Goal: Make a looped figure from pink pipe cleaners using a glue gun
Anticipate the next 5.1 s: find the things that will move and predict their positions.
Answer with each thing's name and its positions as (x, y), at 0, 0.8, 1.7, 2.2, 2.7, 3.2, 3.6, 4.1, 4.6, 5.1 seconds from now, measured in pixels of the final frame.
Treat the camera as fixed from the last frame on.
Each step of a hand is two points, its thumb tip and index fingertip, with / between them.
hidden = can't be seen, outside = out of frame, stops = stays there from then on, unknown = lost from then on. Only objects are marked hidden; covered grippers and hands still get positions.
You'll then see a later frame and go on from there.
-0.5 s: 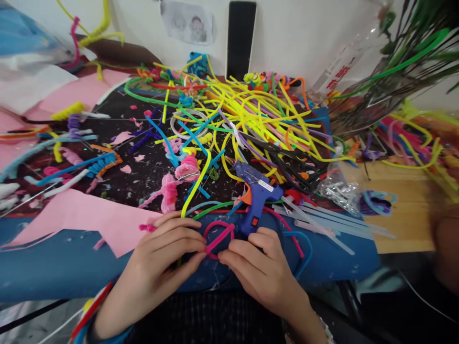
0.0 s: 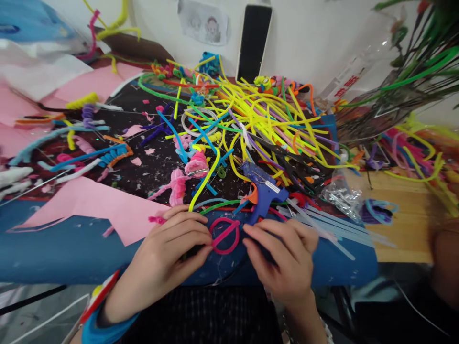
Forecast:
right hand: (248, 236)/(243, 230) (239, 223)/(236, 219) (239, 223)/(234, 223) (239, 221)/(234, 223) (240, 221)/(237, 219) (237, 221)/(234, 223) stops

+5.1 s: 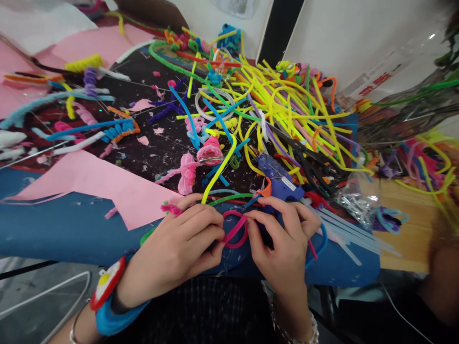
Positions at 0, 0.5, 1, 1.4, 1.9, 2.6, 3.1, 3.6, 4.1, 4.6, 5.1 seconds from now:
pink looped pipe cleaner figure: (235, 229) (235, 229) (234, 229) (233, 232) (231, 236) (298, 209) (343, 159) (438, 102) (336, 133) (329, 122) (337, 123)
left hand: (222, 235)/(223, 242) (221, 237)/(221, 242) (222, 237)/(225, 239) (202, 228)/(219, 234) (204, 226)/(218, 231) (231, 234)/(228, 186) (263, 229)/(249, 269) unknown
right hand: (252, 215)/(247, 217) (250, 215)/(245, 217) (266, 217)/(257, 209) (249, 225)/(237, 224) (250, 223)/(239, 223) (334, 173)/(330, 173) (378, 116)/(366, 110) outside/(455, 65) (351, 106)/(337, 103) (361, 102)/(343, 99) (363, 99)/(346, 97)

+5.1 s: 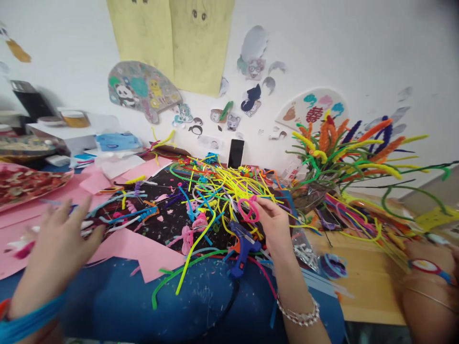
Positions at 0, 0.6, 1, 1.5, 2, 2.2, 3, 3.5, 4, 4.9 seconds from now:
pink looped pipe cleaner figure: (249, 209) (241, 217) (240, 218) (245, 215) (252, 208) (247, 212) (249, 213) (254, 214) (251, 217) (230, 245)
right hand: (251, 203)/(251, 200) (243, 208)/(243, 206) (241, 210)/(240, 208) (247, 207)/(247, 204) (256, 201)/(257, 199) (250, 204)/(250, 202) (248, 206)/(249, 203) (245, 207)/(246, 206) (244, 210)/(245, 208) (225, 232)/(227, 232)

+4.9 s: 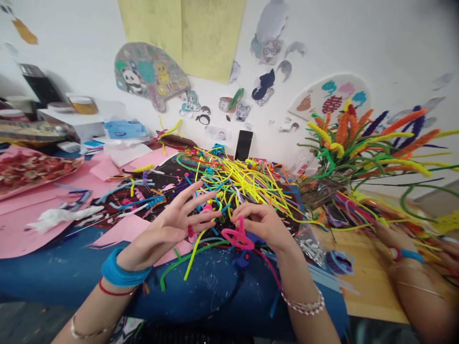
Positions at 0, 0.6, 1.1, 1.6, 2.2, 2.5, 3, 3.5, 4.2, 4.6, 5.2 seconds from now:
pink looped pipe cleaner figure: (238, 236) (232, 248) (245, 251) (247, 252) (247, 266) (249, 257) (232, 231) (229, 247) (214, 225) (208, 221) (218, 225)
left hand: (189, 233)/(203, 183) (175, 204)/(185, 183) (49, 138)/(48, 148) unknown
right hand: (234, 223)/(235, 223) (225, 236)/(228, 235) (242, 242)/(243, 242) (244, 242)/(243, 241) (242, 254)/(238, 252) (242, 246)/(240, 245) (235, 224)/(236, 226) (234, 237)/(233, 239) (236, 231)/(230, 220) (258, 246)/(257, 258) (217, 239)/(207, 232)

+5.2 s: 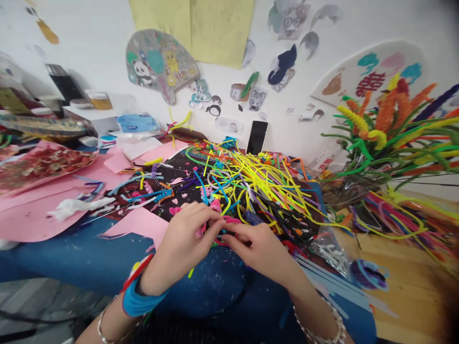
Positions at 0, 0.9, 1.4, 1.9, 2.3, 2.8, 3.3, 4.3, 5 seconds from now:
pink looped pipe cleaner figure: (224, 225) (216, 224) (194, 208) (209, 206) (219, 214) (219, 216) (222, 212) (230, 236) (226, 233)
left hand: (224, 220)/(223, 227) (213, 214)/(210, 222) (188, 199)/(188, 205) (198, 199)/(199, 207) (209, 211)/(211, 216) (206, 208)/(207, 213) (211, 214)/(212, 218) (212, 217)/(213, 227) (208, 214)/(209, 224)
right hand: (222, 239)/(213, 230) (279, 230)/(277, 238) unknown

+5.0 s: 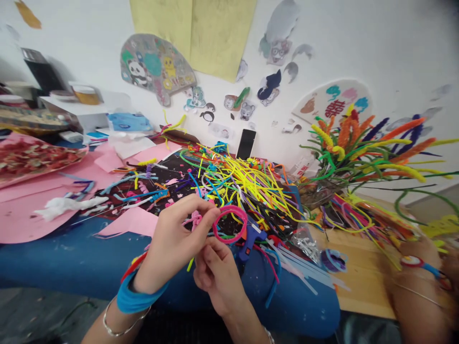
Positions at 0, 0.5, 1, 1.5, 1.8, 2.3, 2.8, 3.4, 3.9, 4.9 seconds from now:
pink looped pipe cleaner figure: (230, 224) (218, 213) (186, 187) (173, 188) (199, 209) (213, 221) (229, 234) (240, 245) (239, 255) (239, 265)
left hand: (214, 208)/(215, 217) (201, 201)/(202, 211) (168, 179)/(170, 184) (155, 181)/(156, 184) (183, 200)/(182, 205) (202, 210)/(199, 220) (221, 222)/(219, 231) (227, 253)/(221, 241) (224, 263)/(232, 268) (223, 273)/(232, 263)
right hand: (206, 243)/(198, 251) (250, 242)/(243, 252) (366, 256)/(374, 269) unknown

